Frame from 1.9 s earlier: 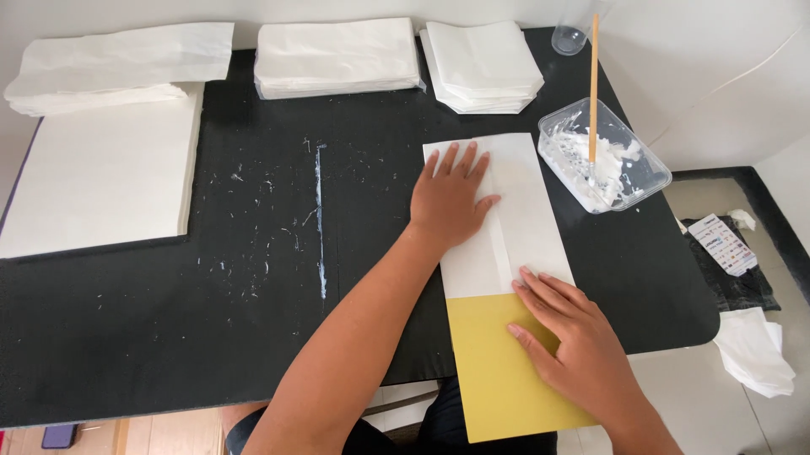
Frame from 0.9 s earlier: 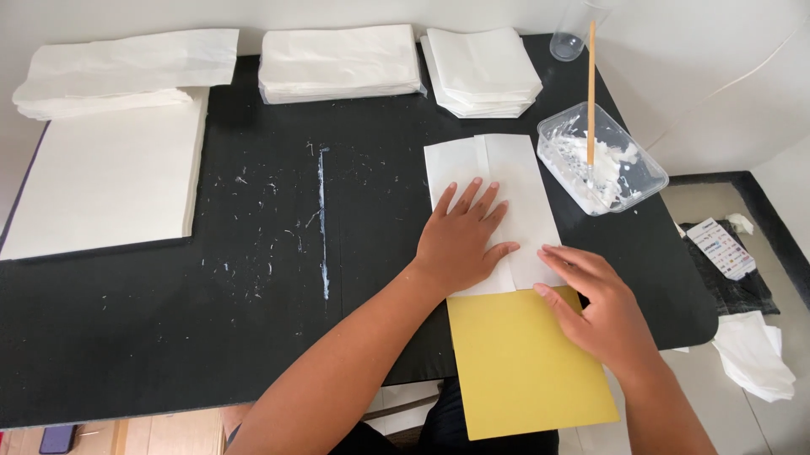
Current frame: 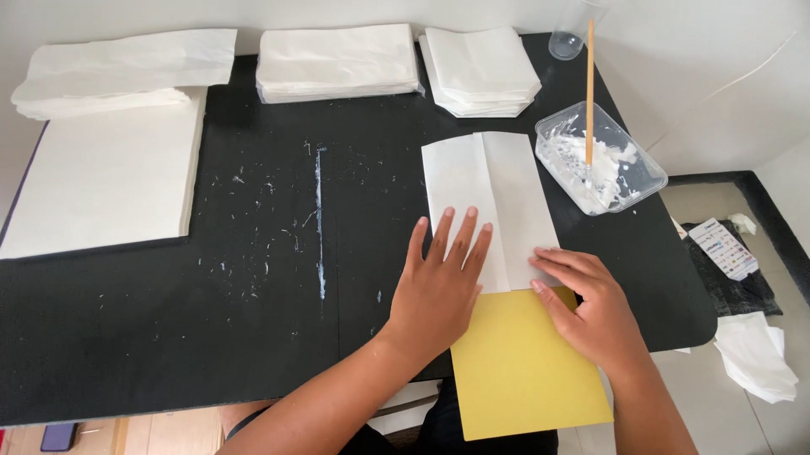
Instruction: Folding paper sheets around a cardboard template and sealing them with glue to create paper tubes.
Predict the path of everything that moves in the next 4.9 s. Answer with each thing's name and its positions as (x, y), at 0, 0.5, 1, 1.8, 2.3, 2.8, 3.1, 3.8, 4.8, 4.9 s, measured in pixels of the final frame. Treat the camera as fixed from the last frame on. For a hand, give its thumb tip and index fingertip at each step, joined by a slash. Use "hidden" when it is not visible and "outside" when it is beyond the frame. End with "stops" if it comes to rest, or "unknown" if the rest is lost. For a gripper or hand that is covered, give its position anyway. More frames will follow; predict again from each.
white paper sheet: (494, 212) (493, 212) (499, 213) (468, 217) stops
long wooden glue brush: (590, 101) (590, 101) (590, 101) (590, 101) (604, 75) (739, 91) (758, 90) (741, 90) stops
left hand: (475, 286)/(489, 230) (520, 315)/(515, 271) (504, 305)/(466, 255) (417, 262)/(415, 246) (408, 256)/(405, 240) (415, 251)/(417, 241) stops
right hand: (533, 285)/(531, 265) (533, 284)/(532, 265) (535, 286)/(532, 267) (601, 87)/(604, 87) (601, 72)/(601, 76) (731, 90)/(738, 90) (746, 93)/(747, 90) (720, 102)/(706, 98) (706, 102)/(700, 97) (712, 99)/(707, 98)

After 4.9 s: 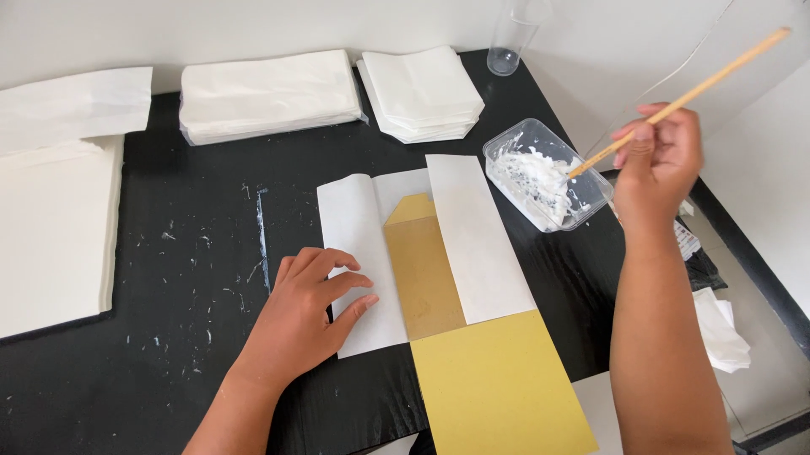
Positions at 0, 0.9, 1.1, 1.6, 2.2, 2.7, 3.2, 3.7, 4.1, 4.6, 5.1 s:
long wooden glue brush: (668, 109) (681, 108) (674, 111) (678, 111) (680, 112) (676, 113) (693, 131) (679, 131) (627, 138) (587, 108) (441, 136)
left hand: (370, 300)/(369, 289) (369, 301)/(369, 291) (370, 300)/(369, 290) (370, 300)/(370, 290) (370, 300)/(369, 290) (369, 299)/(368, 289) (368, 298)/(367, 288) (327, 266)/(301, 224) (339, 281)/(330, 238) (477, 334)/(447, 296) (478, 356)/(438, 280)
right hand: (645, 118)/(641, 116) (655, 113)/(656, 119) (642, 116)/(649, 135) (645, 117)/(637, 125) (646, 112)/(647, 124) (642, 112)/(642, 134) (715, 113)/(692, 115) (695, 118)/(676, 108) (666, 114)/(655, 106) (632, 77)/(623, 60) (461, 82)/(457, 81)

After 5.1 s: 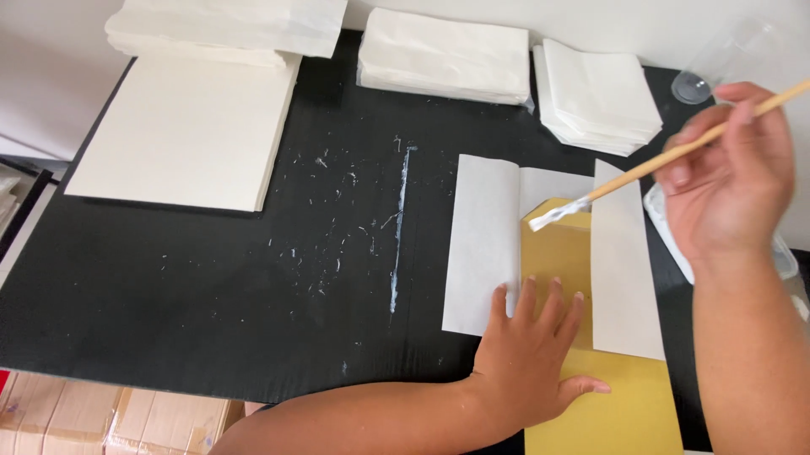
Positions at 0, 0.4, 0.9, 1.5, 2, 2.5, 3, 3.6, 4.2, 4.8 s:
white paper sheet: (547, 255) (530, 252) (515, 253) (518, 252) (520, 254) (521, 254) (514, 258) (513, 257) (519, 252) (519, 252)
long wooden glue brush: (677, 153) (544, 170) (516, 200) (541, 193) (542, 191) (548, 189) (530, 204) (526, 202) (556, 177) (551, 179)
left hand: (606, 387)/(578, 295) (594, 379)/(566, 296) stops
right hand: (742, 102)/(722, 99) (532, 170)/(514, 165) (502, 202)/(487, 196) (535, 188)/(520, 181) (533, 184)/(521, 180) (538, 185)/(527, 178) (522, 196)/(508, 190) (515, 196)/(503, 194) (542, 176)/(533, 173) (540, 175)/(532, 171)

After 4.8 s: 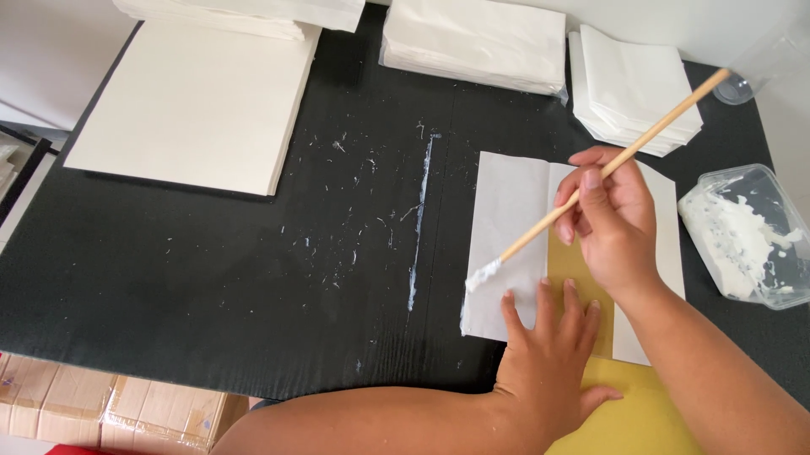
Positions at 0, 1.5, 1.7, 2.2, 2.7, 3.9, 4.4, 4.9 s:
long wooden glue brush: (597, 178) (553, 167) (583, 138) (600, 135) (595, 146) (604, 144) (590, 152) (591, 150)
right hand: (586, 173)/(575, 169) (534, 154)/(542, 161) (563, 128)/(571, 136) (578, 125)/(587, 140) (581, 136)/(578, 142) (587, 140)/(589, 143) (570, 153)/(574, 157) (576, 146)/(579, 149)

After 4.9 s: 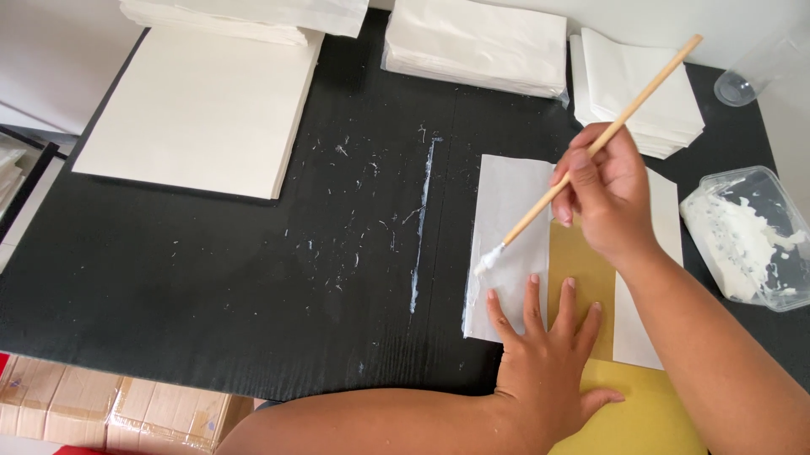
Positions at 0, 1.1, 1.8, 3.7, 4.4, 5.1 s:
white paper sheet: (544, 254) (543, 255) (544, 254) (580, 267) (588, 274) (589, 275)
long wooden glue brush: (589, 154) (560, 127) (572, 110) outside outside outside
right hand: (574, 150)/(577, 153) (541, 125)/(553, 130) (554, 108)/(565, 112) outside outside outside

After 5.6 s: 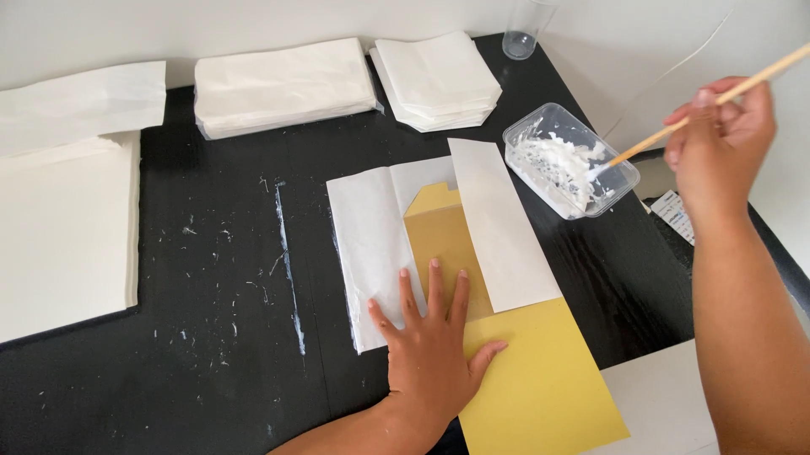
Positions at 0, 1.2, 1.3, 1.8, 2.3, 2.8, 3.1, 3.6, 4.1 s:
white paper sheet: (444, 244) (437, 244) (439, 244) (421, 245) (410, 247) stops
long wooden glue brush: (702, 111) (661, 102) (609, 101) (387, 126) (350, 134) (344, 137) (346, 129) (350, 117) (360, 101)
right hand: (699, 92)/(700, 97) (710, 54)/(686, 77) (624, 70)/(624, 78) (363, 150)/(363, 141) (328, 146)/(348, 150) (319, 143)/(343, 147) (321, 133)/(344, 137) (326, 114)/(347, 117) (339, 100)/(347, 99)

